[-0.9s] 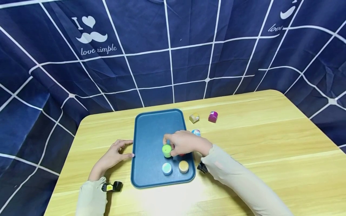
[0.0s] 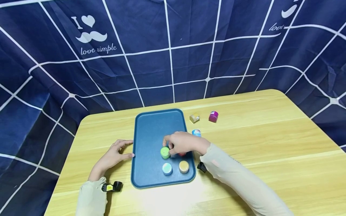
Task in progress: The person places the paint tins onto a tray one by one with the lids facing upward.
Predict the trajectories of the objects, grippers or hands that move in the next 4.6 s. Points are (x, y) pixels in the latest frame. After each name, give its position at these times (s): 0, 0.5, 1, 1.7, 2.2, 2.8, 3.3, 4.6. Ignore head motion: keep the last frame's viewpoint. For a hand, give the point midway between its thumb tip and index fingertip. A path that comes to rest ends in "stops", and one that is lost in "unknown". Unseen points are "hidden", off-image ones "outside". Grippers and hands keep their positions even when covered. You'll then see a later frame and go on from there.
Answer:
right hand: (171, 151) (170, 152) (177, 140) (195, 132) (200, 134) (203, 136) stops

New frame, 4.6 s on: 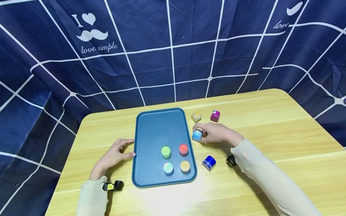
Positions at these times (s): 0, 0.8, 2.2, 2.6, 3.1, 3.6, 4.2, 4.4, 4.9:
light blue paint tin: (197, 135) (194, 132) (186, 134) (184, 136) (184, 137) stops
right hand: (203, 138) (200, 133) (192, 135) (191, 136) (189, 137) (190, 136) (188, 134) (188, 134) (197, 134)

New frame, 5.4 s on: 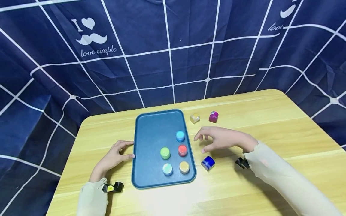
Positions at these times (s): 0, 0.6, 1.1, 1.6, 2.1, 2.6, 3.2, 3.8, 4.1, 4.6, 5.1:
dark blue paint tin: (208, 163) (208, 163) (208, 163) (208, 163) (208, 162) (208, 155) (205, 148) (201, 141) (197, 138) (186, 132) (176, 130)
right hand: (204, 147) (209, 164) (211, 168) (211, 168) (212, 167) (213, 159) (210, 151) (207, 143) (203, 140) (192, 135) (181, 132)

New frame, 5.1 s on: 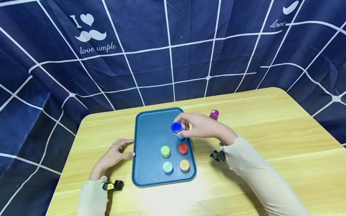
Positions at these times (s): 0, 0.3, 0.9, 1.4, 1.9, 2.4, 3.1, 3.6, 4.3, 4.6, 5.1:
dark blue paint tin: (177, 128) (172, 129) (168, 133) (165, 134) stops
right hand: (182, 131) (178, 131) (173, 133) (170, 135) (170, 135) (170, 134) (170, 134) (172, 130) (186, 118) (191, 115) (195, 116)

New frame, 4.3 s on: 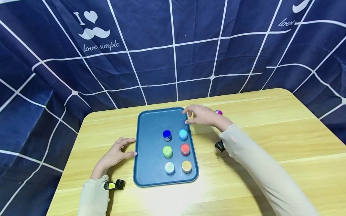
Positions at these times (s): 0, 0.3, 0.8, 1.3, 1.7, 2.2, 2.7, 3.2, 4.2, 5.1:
ochre yellow paint tin: (198, 117) (198, 117) (198, 117) (197, 116) (197, 116) (198, 116) (197, 116) (196, 113) (184, 117) (181, 119)
right hand: (189, 118) (194, 115) (198, 116) (200, 117) (201, 117) (201, 117) (202, 117) (201, 114) (190, 117) (188, 119)

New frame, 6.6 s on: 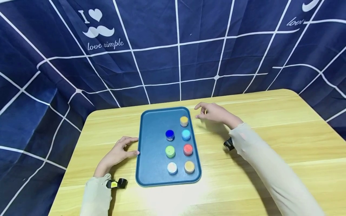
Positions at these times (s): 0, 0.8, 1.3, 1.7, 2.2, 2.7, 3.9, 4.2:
magenta paint tin: (221, 115) (221, 115) (221, 116) (221, 117) (221, 117) (220, 115) (210, 112) (205, 113)
right hand: (201, 113) (221, 115) (225, 118) (226, 119) (226, 118) (226, 117) (216, 113) (211, 114)

